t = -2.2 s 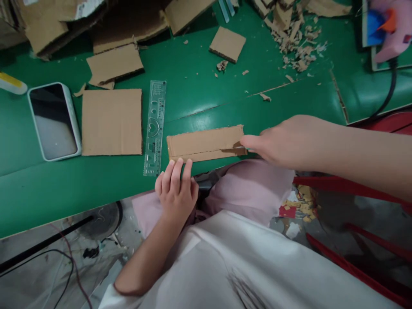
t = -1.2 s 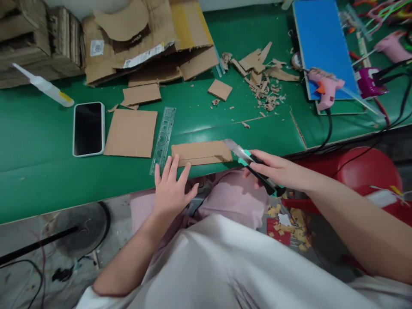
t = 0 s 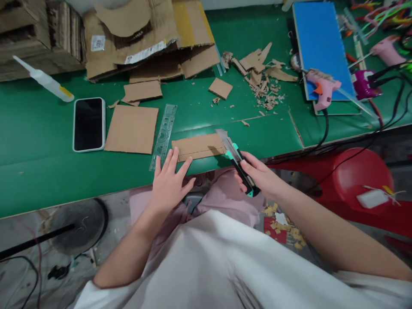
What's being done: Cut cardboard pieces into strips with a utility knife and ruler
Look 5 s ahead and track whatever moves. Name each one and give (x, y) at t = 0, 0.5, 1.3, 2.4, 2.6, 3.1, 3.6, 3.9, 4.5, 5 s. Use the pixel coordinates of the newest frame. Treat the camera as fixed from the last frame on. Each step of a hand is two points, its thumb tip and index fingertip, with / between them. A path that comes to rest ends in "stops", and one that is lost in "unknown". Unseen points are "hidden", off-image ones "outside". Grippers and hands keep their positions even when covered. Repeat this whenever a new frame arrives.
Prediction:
cardboard strip with yellow tape on one side: (198, 147) (201, 146) (200, 145) (187, 153) (196, 149) (187, 148) (191, 146) (191, 146) (197, 146) (201, 145)
black and teal utility knife: (239, 164) (233, 169) (213, 150) (188, 140) (191, 130) (194, 151) (196, 152) (198, 151) (208, 151) (228, 148)
right hand: (238, 161)/(231, 157) (230, 167)/(226, 165) (213, 154)/(208, 148) (180, 153)/(189, 138) (186, 140)/(194, 130) (187, 155)/(198, 148) (191, 156)/(202, 150) (193, 155)/(204, 149) (205, 153)/(213, 149) (226, 150)/(231, 143)

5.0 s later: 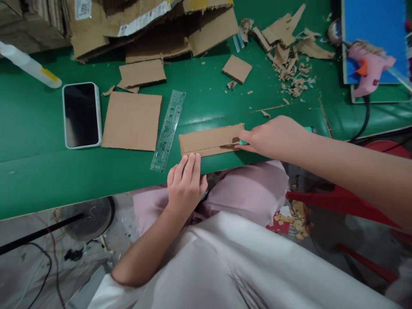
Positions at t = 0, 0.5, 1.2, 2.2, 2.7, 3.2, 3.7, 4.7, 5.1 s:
cardboard strip with yellow tape on one side: (212, 140) (213, 139) (205, 141) (201, 139) (212, 140) (214, 140) (205, 141) (210, 140) (214, 141)
black and teal utility knife: (243, 142) (256, 141) (274, 133) (262, 136) (291, 131) (332, 131) (280, 134) (284, 133) (321, 133)
left hand: (203, 174)/(202, 153) (216, 172)/(213, 153) (216, 172)/(214, 154) (214, 172)/(216, 160) (211, 173)/(218, 154) stops
right hand: (242, 145)/(247, 137) (259, 143)/(258, 140) (215, 147)/(219, 148) (209, 150)/(208, 150) (226, 147)/(231, 145) (254, 145)/(255, 141) (213, 149)/(217, 142) (221, 148)/(225, 147) (251, 143)/(252, 142)

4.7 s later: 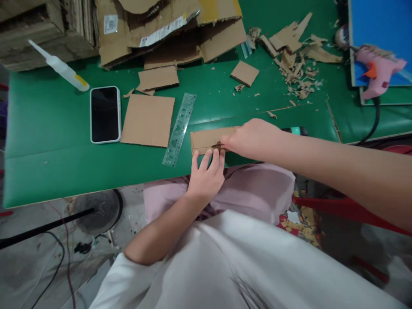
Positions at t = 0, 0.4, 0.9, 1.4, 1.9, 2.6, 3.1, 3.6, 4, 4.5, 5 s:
cardboard strip with yellow tape on one side: (218, 138) (221, 139) (223, 136) (232, 126) (236, 122) (237, 124) (237, 124) (235, 124) (200, 91) (166, 85) (169, 88)
black and teal utility knife: (288, 131) (328, 131) (346, 135) (270, 137) (262, 133) (295, 174) (261, 141) (286, 128) (277, 129) (266, 130) (255, 131)
left hand: (219, 169)/(224, 152) (220, 169)/(224, 151) (231, 160)/(229, 145) (238, 140)/(238, 132) (237, 139)/(245, 131) (240, 137)/(246, 131) (238, 138)/(245, 131) (233, 138)/(229, 119) (184, 61)/(218, 76) (142, 58)/(182, 65) (144, 69)/(190, 71)
right hand: (227, 145)/(232, 145) (256, 142)/(257, 141) (263, 142)/(264, 140) (265, 140)/(265, 140) (260, 137)/(259, 139) (259, 140)/(256, 142) (261, 145)/(259, 146) (273, 133)/(277, 127) (245, 119)/(246, 106) (201, 108)/(200, 97) (178, 134)/(172, 131)

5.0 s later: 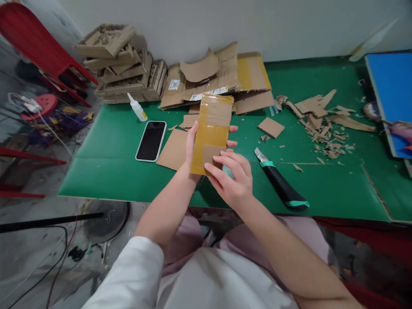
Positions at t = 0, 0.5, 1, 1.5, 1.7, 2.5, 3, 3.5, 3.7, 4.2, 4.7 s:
cardboard strip with yellow tape on one side: (212, 135) (217, 137) (234, 141) (233, 143) (231, 144) (239, 172) (238, 191) stops
black and teal utility knife: (281, 183) (281, 183) (281, 183) (281, 183) (281, 183) (286, 178) (275, 193) (269, 189) (269, 189) (267, 189) (266, 186)
left hand: (196, 118)/(230, 126) (204, 123)/(231, 127) (223, 133)/(244, 138) (225, 132)/(230, 127) (224, 132)/(227, 126) (247, 154)/(242, 163) (246, 174)/(243, 176) (246, 175)/(241, 177) (247, 175)/(242, 175) stops
right hand: (210, 169)/(207, 166) (228, 158)/(237, 149) (228, 156)/(230, 152) (227, 157)/(228, 154) (226, 158)/(228, 157) (286, 180)/(285, 163) (278, 201)/(266, 177) (276, 199)/(263, 174) stops

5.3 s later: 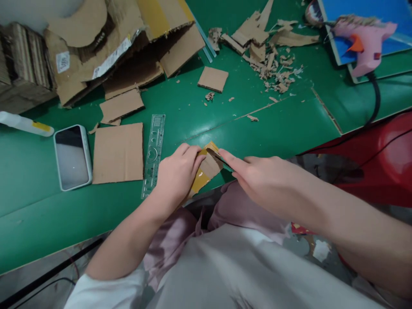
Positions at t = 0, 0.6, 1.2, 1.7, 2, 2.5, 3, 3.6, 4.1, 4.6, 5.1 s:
cardboard strip with yellow tape on one side: (202, 173) (203, 175) (206, 173) (203, 165) (201, 160) (205, 175) (204, 173) (205, 166) (203, 163) (186, 148) (193, 162)
black and teal utility knife: (227, 164) (228, 165) (228, 166) (256, 170) (248, 148) (249, 139) (243, 139) (235, 141) (239, 145) (293, 134) (240, 177)
left hand: (202, 155)/(199, 153) (205, 158)/(199, 157) (208, 160)/(198, 162) (200, 153)/(195, 152) (191, 147)/(194, 141) (194, 155)/(194, 154) (193, 154)/(193, 156) (193, 155)/(192, 153) (188, 157)/(190, 146) (196, 163)/(210, 157) (209, 186)/(212, 176)
right hand: (241, 175)/(219, 149) (242, 176)/(221, 151) (242, 179)/(223, 153) (254, 176)/(234, 154) (222, 157)/(236, 141) (217, 149)/(233, 138) (215, 150)/(230, 140) (215, 151)/(227, 141) (212, 155)/(225, 144) (246, 144)/(260, 131) (252, 180)/(233, 167)

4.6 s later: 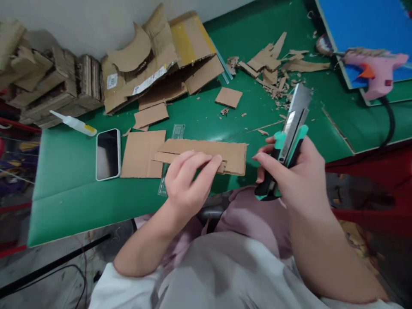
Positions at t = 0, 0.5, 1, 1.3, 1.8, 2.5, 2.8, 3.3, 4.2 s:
cardboard strip with yellow tape on one side: (205, 152) (206, 166) (206, 166) (205, 166) (206, 165) (206, 166) (205, 165) (214, 156) (198, 146)
black and teal utility knife: (286, 146) (248, 181) (234, 176) (230, 176) (222, 176) (226, 185) (237, 189) (273, 152) (262, 141)
left hand: (212, 165)/(224, 160) (219, 189)/(223, 180) (218, 189)/(223, 181) (218, 190)/(222, 182) (218, 189)/(221, 179) (218, 190)/(221, 180) (216, 185)/(217, 181) (212, 169)/(218, 151) (188, 127)/(189, 126)
right hand: (255, 153)/(268, 143) (260, 188)/(243, 174) (264, 188)/(241, 175) (262, 188)/(241, 176) (252, 189)/(240, 180) (258, 192)/(244, 180) (265, 192)/(251, 184) (264, 152)/(266, 138) (193, 118)/(196, 117)

